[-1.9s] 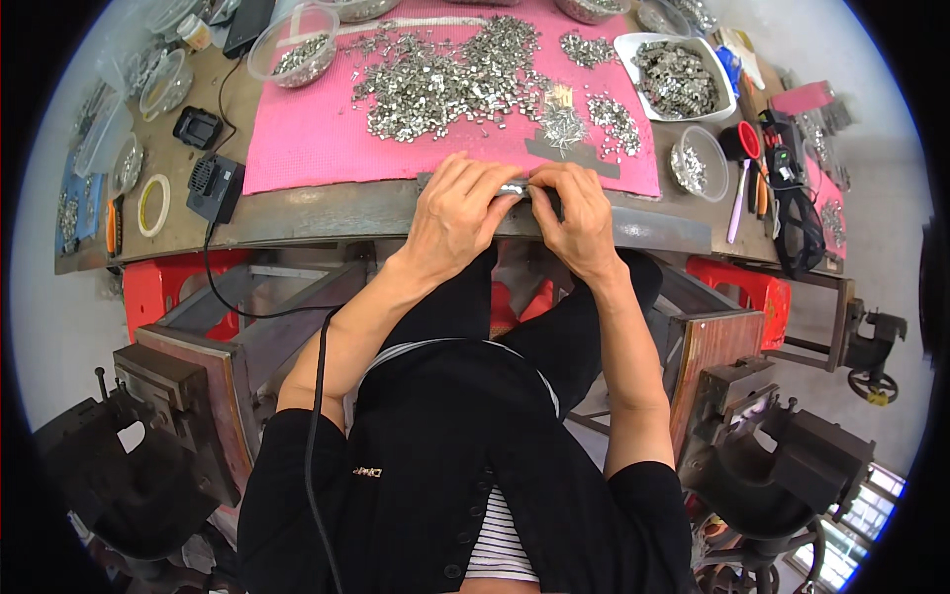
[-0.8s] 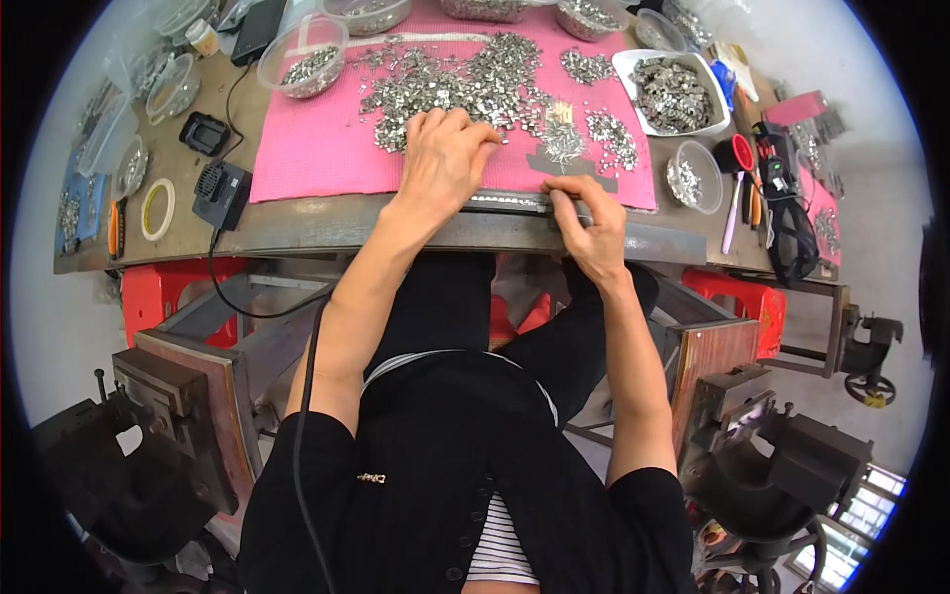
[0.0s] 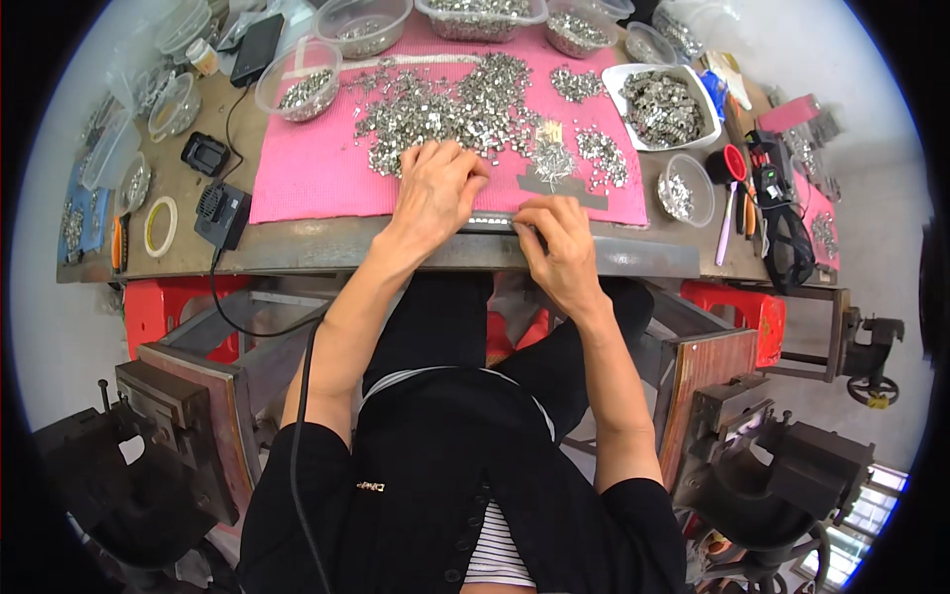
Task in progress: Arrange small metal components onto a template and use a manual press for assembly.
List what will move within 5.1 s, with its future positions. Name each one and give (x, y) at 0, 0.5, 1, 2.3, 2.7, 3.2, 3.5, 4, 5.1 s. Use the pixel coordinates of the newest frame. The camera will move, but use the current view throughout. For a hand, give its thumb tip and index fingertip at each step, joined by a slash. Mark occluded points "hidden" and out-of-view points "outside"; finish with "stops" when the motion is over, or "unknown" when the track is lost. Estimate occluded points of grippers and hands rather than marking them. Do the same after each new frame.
left hand: (483, 178)/(479, 173) (488, 186)/(484, 182) (488, 184)/(482, 181) (508, 228)/(510, 217) (510, 229)/(507, 210) (500, 233)/(500, 202) stops
right hand: (522, 226)/(522, 217) (547, 27)/(541, 24) (535, 101)/(530, 96) (520, 148)/(527, 144) (533, 180)/(532, 173) (519, 185)/(523, 175) (533, 211)/(535, 206) (530, 224)/(535, 217) (584, 102)/(589, 102)

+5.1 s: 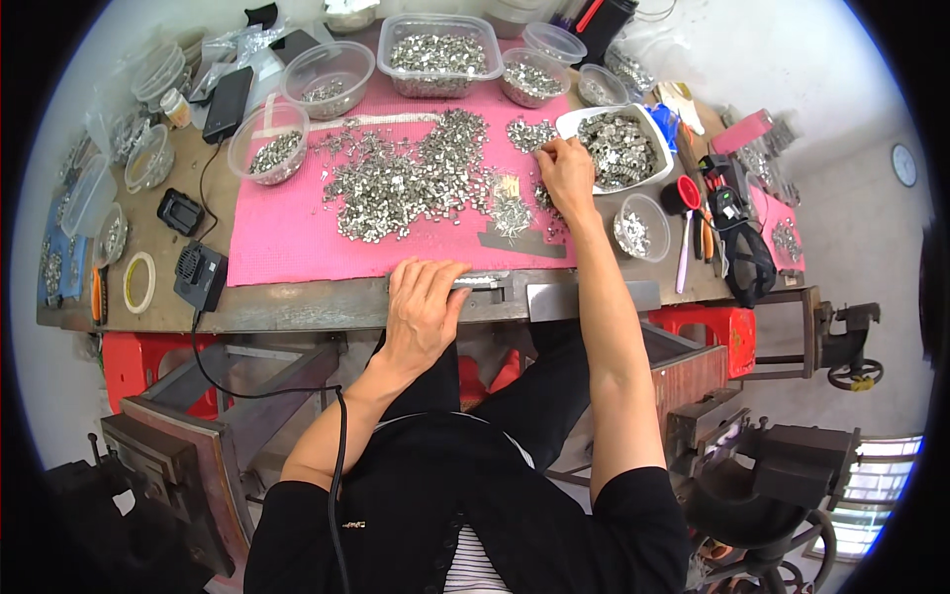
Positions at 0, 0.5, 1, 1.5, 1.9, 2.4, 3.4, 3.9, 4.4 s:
left hand: (464, 291)/(464, 265) (461, 293)/(462, 267) (463, 290)/(458, 276) (464, 291)/(459, 278) (464, 289)/(459, 278) (464, 284)/(458, 272) (506, 240)/(503, 232) (488, 230)/(482, 226) (474, 262)/(469, 256)
right hand: (540, 151)/(545, 149) (528, 176)/(526, 173) (476, 240)/(473, 229) (471, 240)/(472, 231) (502, 261)/(503, 257) (498, 282)/(499, 273) (518, 278)/(519, 270) (532, 258)/(531, 247) (509, 245)/(516, 241)

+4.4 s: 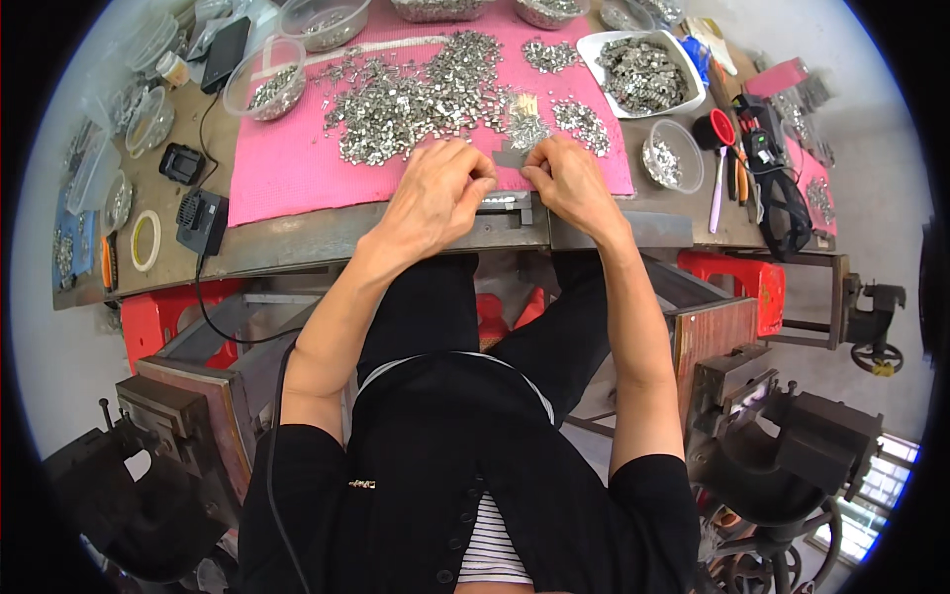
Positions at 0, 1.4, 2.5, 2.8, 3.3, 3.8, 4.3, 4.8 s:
left hand: (487, 183)/(482, 177) (478, 214)/(483, 181) stops
right hand: (527, 168)/(535, 164) (512, 197)/(505, 171) (533, 162)/(543, 159) (539, 161)/(543, 158) (506, 194)/(505, 189) (504, 198)/(506, 192) (518, 211)/(515, 186) (523, 220)/(522, 189)

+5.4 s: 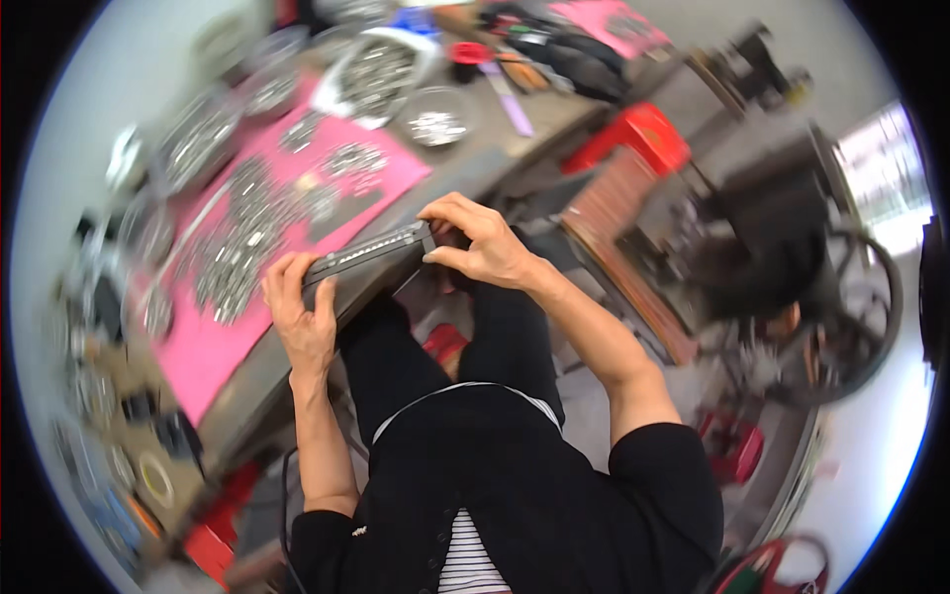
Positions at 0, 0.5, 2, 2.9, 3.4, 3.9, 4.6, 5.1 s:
dark steel hinged template jig: (367, 252) (676, 230) hidden (686, 234) (679, 231) (645, 226) (319, 275) (317, 269)
large black press handwheel: (819, 319) (819, 319) (823, 340) (820, 335) (820, 337) (822, 323) stops
left hand: (337, 278)/(318, 255) (637, 194)/(645, 178) unknown
right hand: (434, 257)/(426, 217) (661, 274)/(683, 271) (889, 344)/(881, 352) (826, 389)/(832, 402) (896, 316)/(914, 319) (715, 263)/(734, 228) (382, 243)/(364, 224) (364, 255)/(352, 219)

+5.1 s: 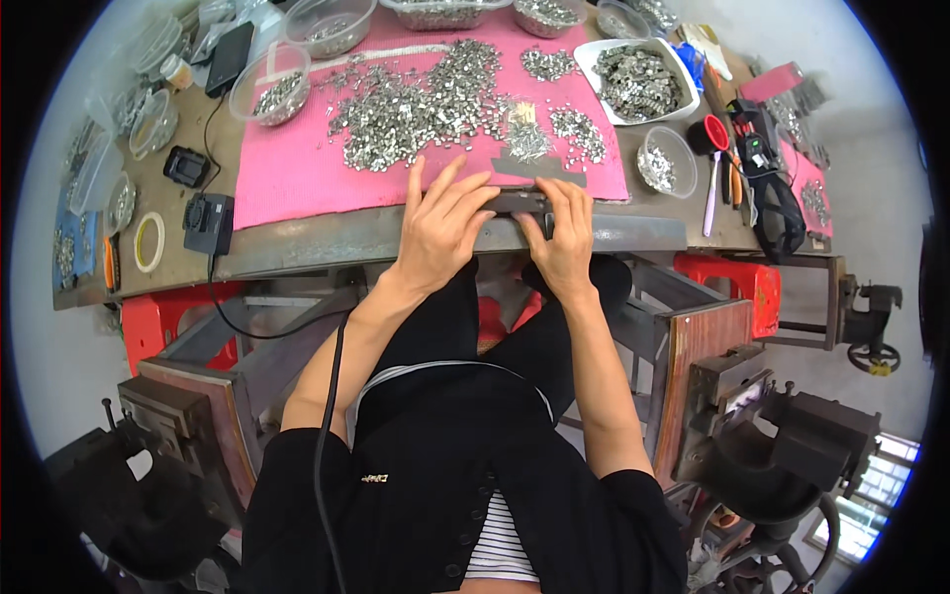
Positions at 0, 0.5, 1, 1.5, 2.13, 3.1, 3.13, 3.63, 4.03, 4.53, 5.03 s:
dark steel hinged template jig: (496, 202) (465, 205) (476, 204) (469, 206) (469, 206) (486, 204) (485, 204) (483, 204) (483, 204) (476, 206) (460, 205)
small shiny metal link: hidden hidden hidden hidden hidden hidden hidden hidden hidden (490, 196) (445, 203)
left hand: (480, 217)/(487, 192) (348, 230)/(368, 218) (468, 222)/(465, 188) (549, 180)/(548, 173) (532, 152)/(533, 149) (506, 197)/(499, 181) (509, 196)/(501, 179) (460, 196)/(457, 191) (463, 197)/(458, 192) (466, 197)/(462, 191) (444, 221)/(431, 189)
right hand: (520, 214)/(541, 179) (518, 214)/(539, 183) (527, 197)/(522, 185) (605, 158)/(606, 153) (585, 177)/(589, 173) (574, 168)/(580, 167) (572, 167)/(579, 167) (575, 169)/(578, 163) (570, 163)/(575, 163) (506, 201)/(509, 197) (504, 200)/(512, 188)

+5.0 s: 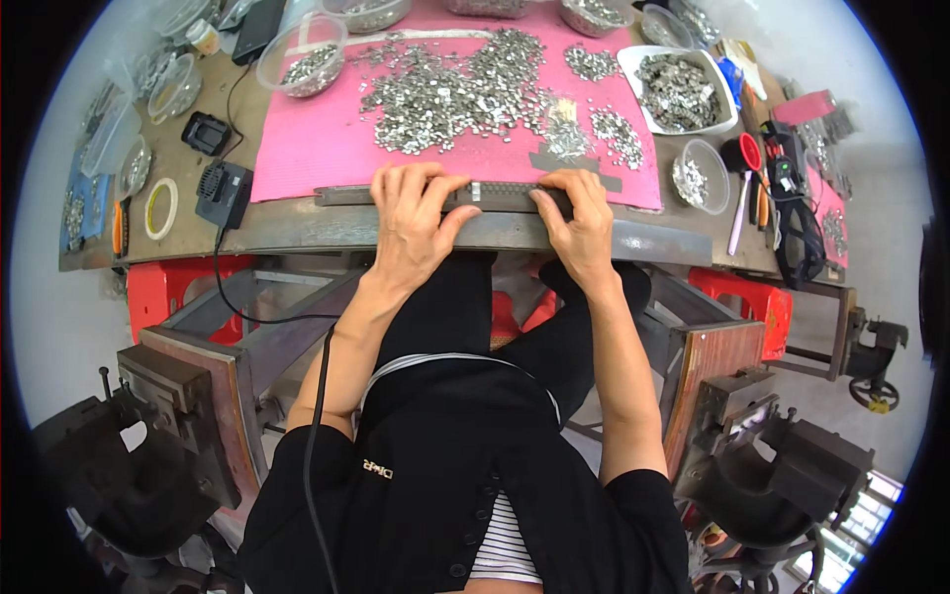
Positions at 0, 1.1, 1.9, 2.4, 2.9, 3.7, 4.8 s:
dark steel hinged template jig: (490, 196) (457, 196) (457, 196) (457, 196) (469, 196) (460, 197) (460, 197)
left hand: (472, 211)/(462, 176) (433, 158)/(429, 150) (438, 154)/(434, 150) (441, 158)/(437, 154) (484, 194)/(482, 183) (449, 156)/(446, 149) (439, 150)/(438, 144)
right hand: (535, 195)/(544, 184) (494, 155)/(486, 147) (496, 148)/(496, 143) (505, 171)/(507, 164) (505, 199)/(505, 188) (478, 145)/(478, 139) (520, 197)/(513, 183)

